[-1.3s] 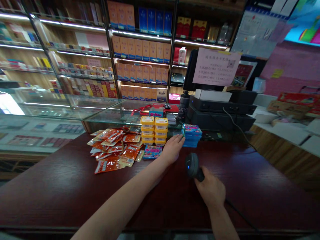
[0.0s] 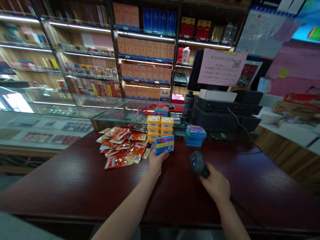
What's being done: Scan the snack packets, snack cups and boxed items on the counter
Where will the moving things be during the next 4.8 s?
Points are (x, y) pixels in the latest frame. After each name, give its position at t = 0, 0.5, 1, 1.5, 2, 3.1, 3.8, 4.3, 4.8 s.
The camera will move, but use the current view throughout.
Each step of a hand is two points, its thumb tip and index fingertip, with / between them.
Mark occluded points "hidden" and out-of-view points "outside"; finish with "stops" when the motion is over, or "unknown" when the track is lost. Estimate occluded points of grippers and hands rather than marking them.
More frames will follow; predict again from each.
flat blue and pink box: (165, 145) (164, 145) (166, 145) (159, 149) (159, 148) (160, 146) (160, 146) hidden hidden
flat blue and pink box: (196, 131) (196, 131) (196, 131) (196, 131) (196, 131) (196, 131) (197, 131) (167, 141) (161, 147)
left hand: (168, 150)/(164, 147) (169, 152)/(163, 148) (168, 151)/(164, 148) (157, 152)/(161, 153) (160, 157)/(161, 152) (184, 148)/(188, 142) (196, 134)/(197, 137) (167, 144)/(164, 143) (165, 152)/(159, 149)
right hand: (202, 173)/(203, 166) (196, 176)/(200, 178) (196, 172)/(198, 168) (201, 173)/(201, 166) (201, 176)/(202, 169) (204, 173)/(204, 169) (204, 173)/(203, 169) (203, 174)/(202, 171) (196, 175)/(199, 175)

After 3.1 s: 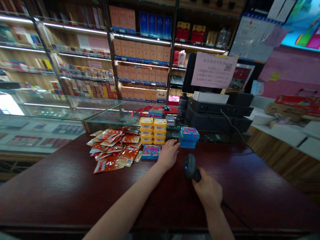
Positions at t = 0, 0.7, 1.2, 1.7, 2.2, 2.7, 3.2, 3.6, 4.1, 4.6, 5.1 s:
flat blue and pink box: (190, 132) (190, 133) (159, 144) (153, 150) (154, 150) (152, 146) (152, 151) (152, 151) stops
flat blue and pink box: hidden hidden (189, 135) (189, 135) (189, 135) (189, 135) (189, 135) (189, 135) (189, 135) (190, 133) (177, 136)
left hand: (177, 151)/(181, 144) (189, 137)/(190, 139) (158, 147)/(156, 146) (157, 155)/(152, 152) (157, 155)/(152, 153) (146, 151)/(148, 147) (154, 160)/(154, 154) (153, 157)/(156, 153) (165, 157)/(169, 152) (189, 139)/(195, 135) (179, 140)/(180, 141)
right hand: (196, 176)/(196, 171) (196, 176)/(195, 172) (195, 178)/(194, 174) (186, 179)/(190, 178) (185, 181)/(189, 183) (195, 177)/(195, 171) (194, 179)/(195, 174) stops

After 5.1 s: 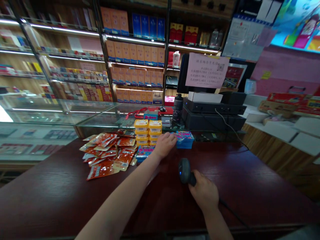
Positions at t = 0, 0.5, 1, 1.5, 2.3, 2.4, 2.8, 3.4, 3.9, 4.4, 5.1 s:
black handheld barcode scanner: (186, 172) (185, 172) (188, 179) (186, 174) (188, 172) (188, 173) (189, 173) (188, 172) (187, 172) (187, 173) (190, 175)
flat blue and pink box: (173, 137) (145, 155) (146, 156) (146, 156) (147, 153) (148, 153) (148, 152) (146, 150) (146, 150) (146, 150) hidden
flat blue and pink box: (185, 135) (185, 135) (185, 135) (185, 135) (185, 135) (185, 135) (185, 135) (185, 135) (185, 136) (169, 139) (146, 156)
left hand: (175, 141)/(177, 142) (149, 161)/(144, 158) (150, 161)/(145, 158) (149, 161)/(145, 159) (150, 160)/(152, 155) (149, 160)/(151, 155) (148, 158)/(149, 155) (167, 159)/(173, 151) (186, 142)/(191, 141) (172, 143)/(174, 142) (149, 162)/(145, 156)
right hand: (193, 181)/(191, 175) (190, 181)/(189, 176) (181, 190)/(186, 191) (184, 185)/(187, 178) (193, 182)/(193, 175) (193, 182)/(193, 175) (192, 181)/(193, 176) (193, 181)/(193, 174) (194, 180)/(192, 175) (194, 181)/(192, 176) (186, 185)/(188, 182)

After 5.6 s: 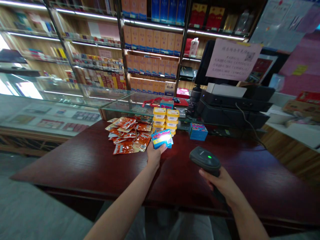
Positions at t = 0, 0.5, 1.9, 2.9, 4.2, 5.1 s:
black handheld barcode scanner: (206, 161) (203, 156) (200, 161) (199, 160) (201, 158) (203, 156)
flat blue and pink box: (199, 128) (199, 128) (199, 128) (199, 126) (162, 139) (165, 137)
left hand: (167, 144)/(161, 139) (168, 142)/(163, 139) (159, 139)/(162, 137) (196, 133)/(200, 130) (167, 144)/(161, 139) (168, 142)/(162, 138)
right hand: (198, 170)/(204, 176) (204, 164)/(207, 162) (205, 168)/(206, 163) (206, 167)/(205, 164) (197, 166)/(198, 164) (203, 164)/(205, 160)

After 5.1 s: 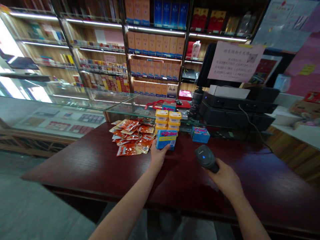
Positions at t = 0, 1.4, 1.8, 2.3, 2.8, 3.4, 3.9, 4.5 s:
black handheld barcode scanner: (206, 159) (207, 164) (206, 164) (206, 162) (206, 163) (206, 163) (208, 163) (210, 167)
flat blue and pink box: (167, 139) (165, 136) (165, 136) (163, 134) (163, 134) hidden hidden hidden
flat blue and pink box: (201, 131) (201, 131) (201, 131) (201, 131) (198, 131) (176, 131) (163, 141) (164, 142)
left hand: (171, 144)/(164, 140) (164, 141)/(164, 138) (167, 142)/(169, 137) (195, 144)/(201, 136) (199, 137)/(198, 137) (176, 136)/(174, 134) (167, 147)/(162, 144) (167, 147)/(162, 144)
right hand: (206, 166)/(208, 163) (212, 172)/(212, 167) (211, 171)/(212, 168) (213, 171)/(213, 167) (213, 172)/(212, 167) (212, 172)/(211, 168) (203, 172)/(205, 169) (202, 175)/(204, 177)

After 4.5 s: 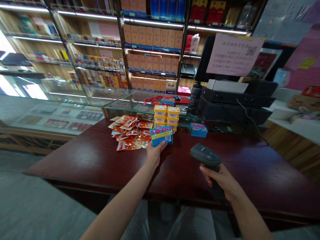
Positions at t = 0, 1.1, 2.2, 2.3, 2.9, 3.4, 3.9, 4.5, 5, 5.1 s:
black handheld barcode scanner: (206, 159) (190, 158) (194, 157) (194, 157) (194, 157) (195, 155) (193, 148) (194, 146) (189, 160) (189, 161)
flat blue and pink box: (162, 136) (166, 126) (166, 128) (166, 128) (166, 128) (166, 128) (166, 128) (166, 128) (166, 128) hidden
flat blue and pink box: (199, 127) (199, 127) (199, 127) (199, 127) (197, 126) (160, 127) (153, 135) (153, 134) (168, 122) (167, 125)
left hand: (165, 141)/(160, 138) (161, 129)/(166, 126) (194, 135)/(199, 131) (195, 134)/(200, 129) (195, 129)/(195, 131) (161, 133)/(156, 131) (159, 141)/(154, 139) (157, 140)/(154, 139) (161, 127)/(164, 123) (162, 128)/(166, 124)
right hand: (199, 166)/(201, 168) (199, 163)/(195, 155) (202, 164)/(199, 158) (202, 164)/(199, 158) (203, 164)/(199, 157) (202, 163)/(199, 156) (189, 157)/(193, 159) (188, 155)/(190, 156) (199, 166)/(194, 158) (199, 166)/(194, 159)

